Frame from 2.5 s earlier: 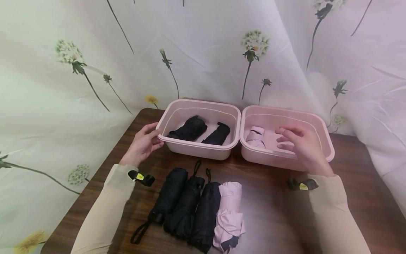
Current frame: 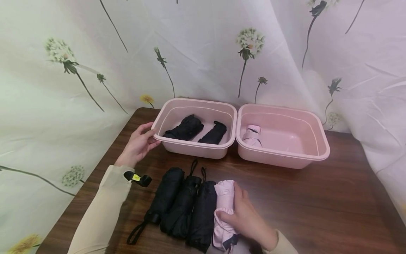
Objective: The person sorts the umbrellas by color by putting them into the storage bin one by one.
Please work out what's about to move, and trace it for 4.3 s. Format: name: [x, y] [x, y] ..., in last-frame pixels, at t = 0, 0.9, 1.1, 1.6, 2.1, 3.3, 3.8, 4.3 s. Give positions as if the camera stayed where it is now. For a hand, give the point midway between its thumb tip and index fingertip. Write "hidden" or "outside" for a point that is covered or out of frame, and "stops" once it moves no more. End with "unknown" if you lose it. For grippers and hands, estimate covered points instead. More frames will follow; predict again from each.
pink folded umbrella with dark lining: [225, 212] [228, 212] [229, 212] [229, 211] [231, 207] [241, 191] [249, 180] [265, 165]
right hand: [218, 197] [222, 195] [223, 195] [223, 195] [225, 190] [238, 175] [244, 170] [264, 157]

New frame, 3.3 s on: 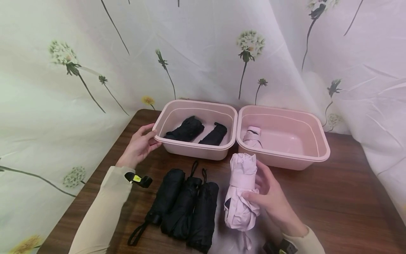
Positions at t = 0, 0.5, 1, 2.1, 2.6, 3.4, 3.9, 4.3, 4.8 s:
pink folded umbrella with dark lining: [242, 192] [250, 180] [266, 166] [306, 143] [313, 134] [309, 128] [299, 128] [294, 129] [288, 133]
right hand: [239, 176] [245, 171] [264, 158] [301, 137] [308, 131] [306, 124] [296, 124] [293, 123] [289, 124]

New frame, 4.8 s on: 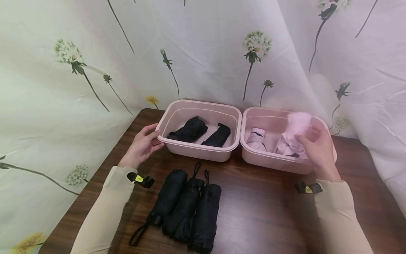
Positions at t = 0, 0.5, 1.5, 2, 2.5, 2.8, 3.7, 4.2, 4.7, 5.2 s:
black folded umbrella: [206, 218] [206, 218] [206, 218] [206, 218] [205, 218] [206, 218] [230, 216] stops
right hand: [295, 127] [295, 128] [236, 165] [207, 188] [195, 197] [195, 199] [217, 197] [219, 198] stops

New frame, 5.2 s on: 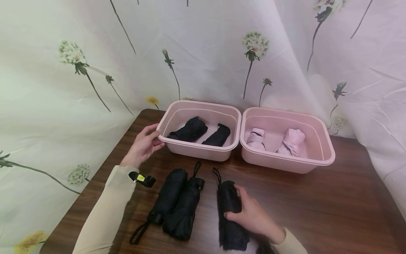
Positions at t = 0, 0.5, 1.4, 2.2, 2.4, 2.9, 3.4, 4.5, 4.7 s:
black folded umbrella: [232, 214] [235, 207] [245, 167] [251, 138] [251, 136] [239, 130] [226, 125] [221, 124] [218, 122]
right hand: [221, 198] [226, 190] [241, 157] [247, 133] [246, 131] [236, 125] [225, 120] [220, 119] [220, 121]

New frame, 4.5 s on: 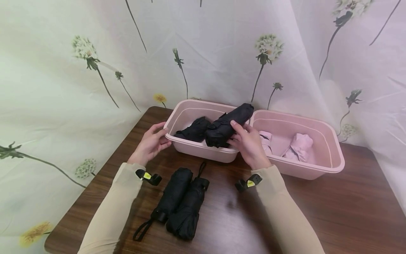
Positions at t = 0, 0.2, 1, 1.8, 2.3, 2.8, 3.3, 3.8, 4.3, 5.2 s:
black folded umbrella: [228, 126] [226, 124] [212, 131] stops
black folded umbrella: [188, 209] [188, 209] [188, 209] [188, 209] [188, 209] [188, 206] [193, 206] [205, 207] [207, 208] [209, 208]
right hand: [228, 121] [228, 123] [229, 128] [214, 155] [199, 179] [189, 183] [189, 186] [197, 193] [196, 200] [199, 198]

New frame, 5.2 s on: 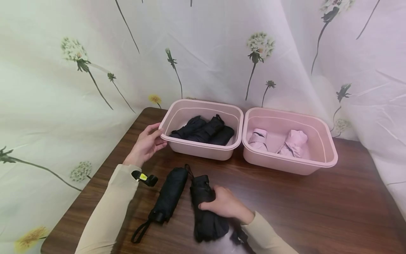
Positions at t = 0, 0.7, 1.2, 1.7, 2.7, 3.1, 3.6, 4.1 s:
black folded umbrella: [206, 207] [206, 201] [206, 196] [208, 186] [219, 162] [225, 147] [229, 132] [227, 125]
right hand: [196, 198] [198, 191] [197, 190] [199, 183] [212, 159] [219, 144] [224, 129] [224, 120]

